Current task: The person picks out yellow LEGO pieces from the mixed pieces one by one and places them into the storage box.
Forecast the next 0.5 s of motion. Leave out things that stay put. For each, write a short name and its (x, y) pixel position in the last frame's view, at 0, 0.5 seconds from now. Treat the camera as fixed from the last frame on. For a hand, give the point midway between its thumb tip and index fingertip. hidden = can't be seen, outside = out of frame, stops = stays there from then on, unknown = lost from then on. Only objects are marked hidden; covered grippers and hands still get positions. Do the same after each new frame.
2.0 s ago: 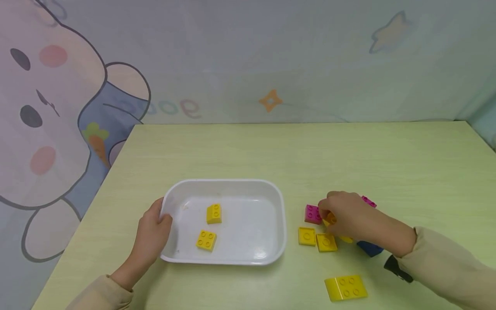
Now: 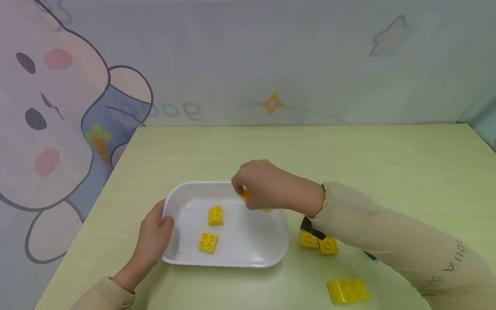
long yellow LEGO brick: (254, 201) (241, 206)
right hand: (256, 197) (240, 201)

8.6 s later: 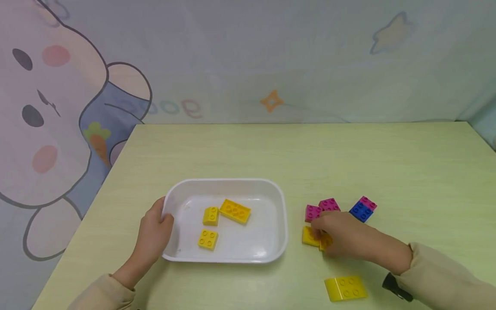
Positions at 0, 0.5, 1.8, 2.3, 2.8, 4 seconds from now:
square yellow LEGO piece: (325, 242) (325, 240) (316, 218) (304, 211) (283, 208) (232, 219)
right hand: (320, 240) (319, 240) (314, 223) (305, 214) (288, 211) (241, 216)

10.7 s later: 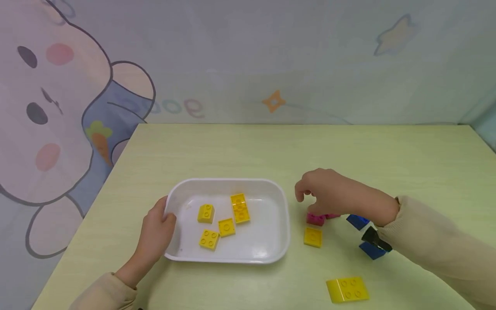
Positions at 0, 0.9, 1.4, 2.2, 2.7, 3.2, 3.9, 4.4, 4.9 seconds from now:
square yellow LEGO piece: (313, 237) (310, 236) (309, 238) (311, 237) (312, 232) (313, 223) (302, 207) (273, 208) (248, 209)
right hand: (307, 205) (307, 233) (307, 236) (308, 236) (313, 232) (314, 223) (303, 211) (277, 211) (254, 212)

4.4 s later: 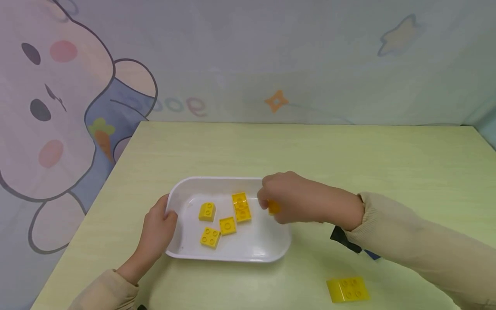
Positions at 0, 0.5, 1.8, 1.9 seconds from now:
square yellow LEGO piece: (274, 208) (249, 208) (220, 200) (219, 202)
right hand: (278, 210) (255, 211) (228, 203) (227, 204)

